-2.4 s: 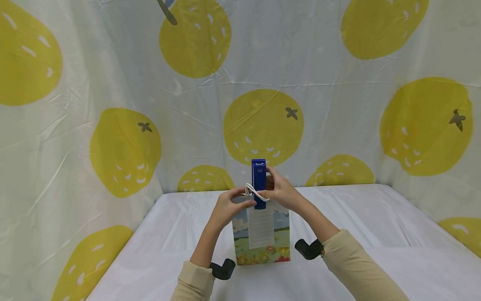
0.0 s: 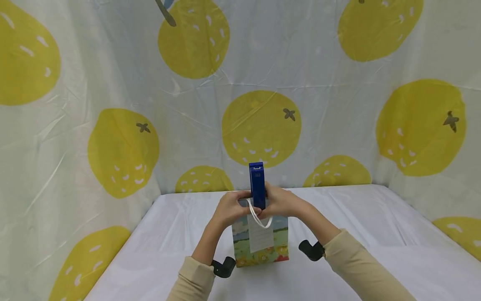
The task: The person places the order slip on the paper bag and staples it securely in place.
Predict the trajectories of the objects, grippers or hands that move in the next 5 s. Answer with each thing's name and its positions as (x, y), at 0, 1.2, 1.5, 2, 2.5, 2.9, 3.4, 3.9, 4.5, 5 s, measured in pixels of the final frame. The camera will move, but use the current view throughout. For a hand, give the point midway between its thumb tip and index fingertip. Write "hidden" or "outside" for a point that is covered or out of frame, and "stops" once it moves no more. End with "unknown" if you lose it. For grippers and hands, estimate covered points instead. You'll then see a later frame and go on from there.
blue stapler: (258, 185) (257, 184) (258, 184) (257, 184) (258, 183) (260, 186) (263, 188) (269, 187) (273, 183) (277, 181)
white order slip: (261, 229) (258, 225) (258, 224) (258, 224) (259, 224) (259, 223) (259, 223) (261, 221) stops
left hand: (263, 203) (263, 200) (263, 200) (263, 201) (264, 199) (264, 202) (262, 200) (253, 197) (249, 198) (249, 198)
right hand: (261, 204) (262, 202) (260, 201) (261, 202) (262, 199) (262, 188) (267, 177) (275, 175) (283, 171) (288, 171)

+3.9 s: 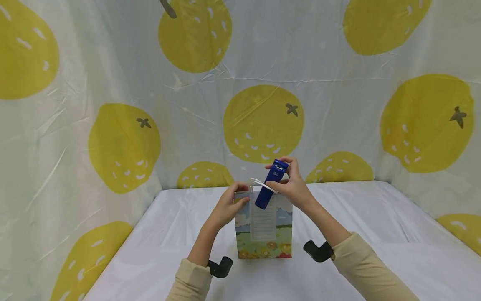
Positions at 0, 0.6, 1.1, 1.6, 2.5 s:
blue stapler: (271, 184) (276, 180) (279, 178) (284, 179) hidden
right hand: (278, 171) (286, 168) (291, 168) (297, 172) unknown

